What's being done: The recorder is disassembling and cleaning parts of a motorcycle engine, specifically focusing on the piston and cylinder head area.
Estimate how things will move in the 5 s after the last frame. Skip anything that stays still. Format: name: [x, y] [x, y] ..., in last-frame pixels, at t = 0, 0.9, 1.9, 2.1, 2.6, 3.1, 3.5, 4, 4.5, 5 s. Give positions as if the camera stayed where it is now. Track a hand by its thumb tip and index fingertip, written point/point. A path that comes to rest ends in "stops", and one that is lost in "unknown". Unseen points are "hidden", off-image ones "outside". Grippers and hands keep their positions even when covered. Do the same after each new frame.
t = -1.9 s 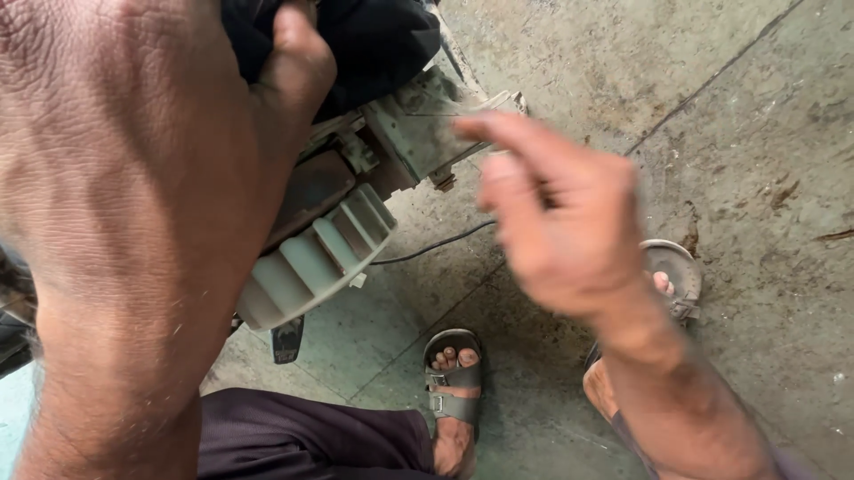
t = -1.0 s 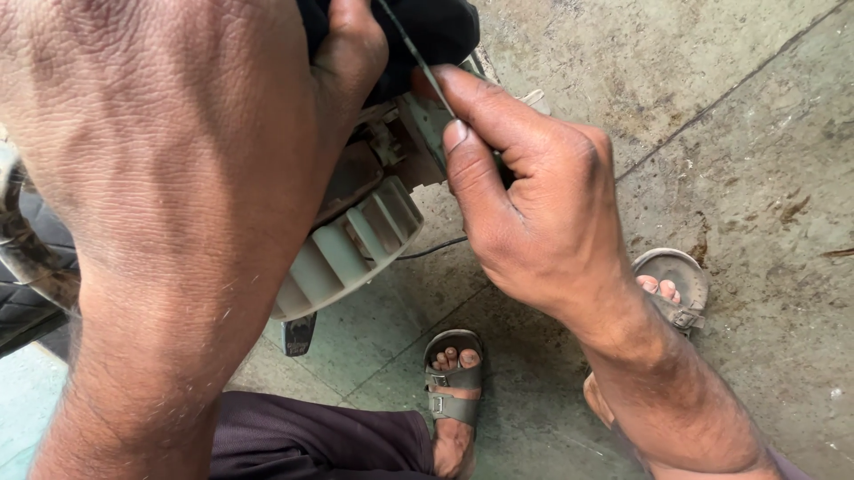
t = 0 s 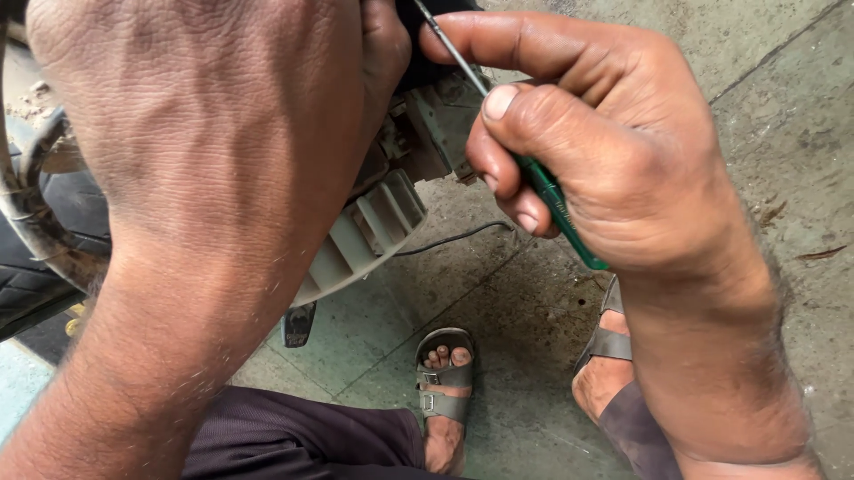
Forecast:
small green-handled screwdriver: [514, 144] [502, 110] [512, 131] [522, 117] [542, 88] [557, 64] [659, 77] [642, 183] stops
left hand: [277, 8]/[258, 39] [290, 19]/[285, 53] [291, 37]/[257, 56] [295, 42]/[266, 57] [300, 44]/[264, 57] [314, 18]/[267, 28] [320, 23]/outside [312, 71]/[235, 22] [302, 83]/[208, 7] [315, 62]/[214, 21]
right hand: [504, 93]/[439, 40] [510, 116]/[463, 60] [491, 92]/[470, 34] [526, 61]/[491, 27] [537, 29]/[530, 63] [590, 59]/[572, 40] [645, 69]/[637, 52] [393, 90]/[356, 45] [363, 69]/[343, 65] [351, 76]/[329, 43]

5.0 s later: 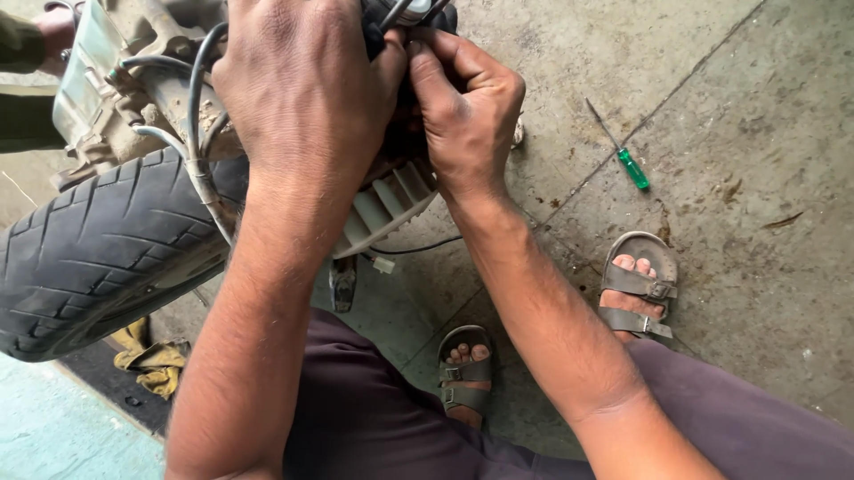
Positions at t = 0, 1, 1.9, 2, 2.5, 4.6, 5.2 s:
left hand: [393, 37]/[343, 5] [407, 11]/outside [395, 37]/[338, 10] [392, 28]/outside [394, 19]/[343, 13] unknown
right hand: [414, 49]/[399, 31] [431, 41]/[408, 19] [419, 28]/[416, 22] [421, 25]/[415, 20] [426, 38]/[405, 22] [447, 18]/[421, 34] [424, 6]/outside

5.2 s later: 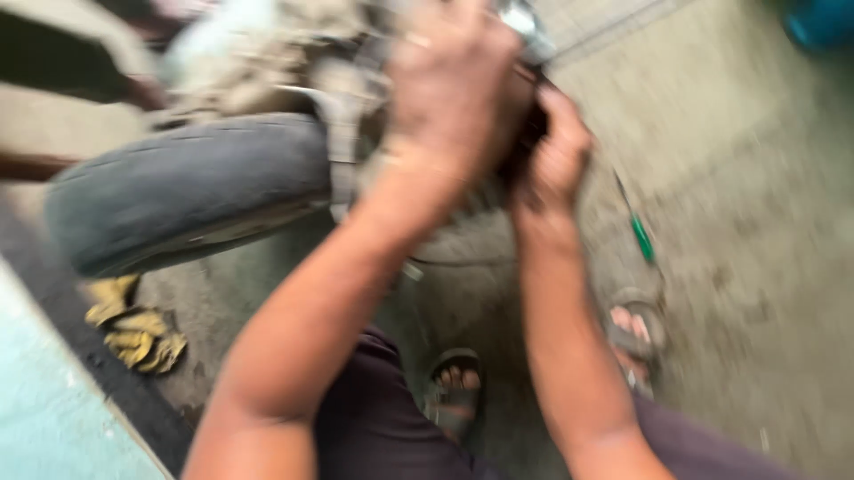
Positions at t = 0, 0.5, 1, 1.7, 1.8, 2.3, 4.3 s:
long blue-handled screwdriver: hidden hidden hidden hidden [710, 217] [604, 160] [565, 188]
left hand: [499, 62]/[490, 54] [514, 66]/[502, 56] [498, 53]/[484, 55] [490, 69]/[479, 67] [507, 76]/[485, 64] [540, 85]/[509, 64] [543, 72]/[500, 78]
right hand: [552, 85]/[528, 68] [568, 88]/[550, 78] [556, 132]/[530, 125] unknown

